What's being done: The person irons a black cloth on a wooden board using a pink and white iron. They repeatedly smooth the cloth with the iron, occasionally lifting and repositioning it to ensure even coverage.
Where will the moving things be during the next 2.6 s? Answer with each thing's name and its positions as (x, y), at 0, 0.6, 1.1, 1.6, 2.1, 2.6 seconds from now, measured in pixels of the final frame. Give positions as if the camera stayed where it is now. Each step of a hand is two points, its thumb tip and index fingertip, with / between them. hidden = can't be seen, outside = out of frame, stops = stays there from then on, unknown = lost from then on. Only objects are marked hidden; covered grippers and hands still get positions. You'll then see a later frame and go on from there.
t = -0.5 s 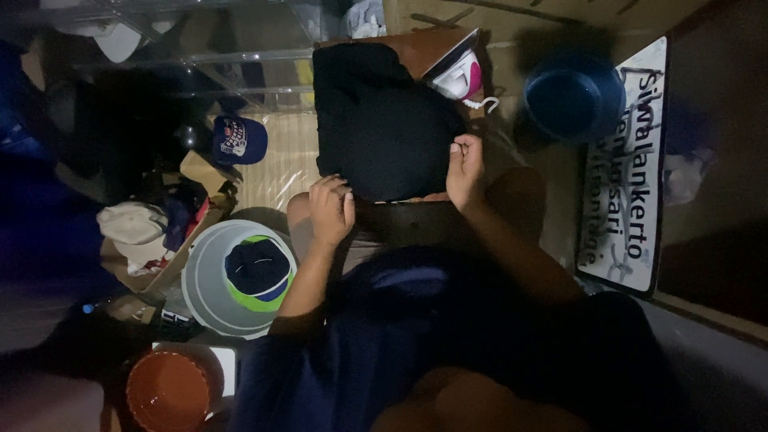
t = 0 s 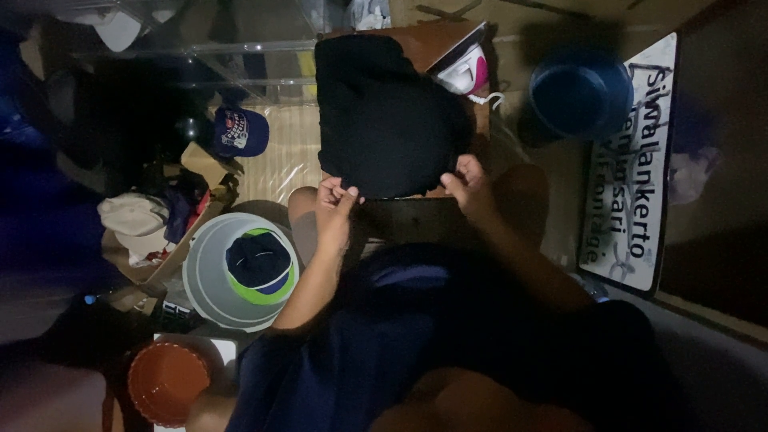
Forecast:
left hand: (352, 189)/(343, 183) (363, 198)/(342, 179) (365, 209)/(345, 178) (357, 193)/(343, 173) (366, 169)/(338, 127) (400, 152)/(392, 110)
right hand: (446, 177)/(453, 165) (438, 206)/(439, 205) (446, 216)/(454, 225) (456, 185)/(464, 190) (455, 161)/(460, 141) (386, 154)/(395, 102)

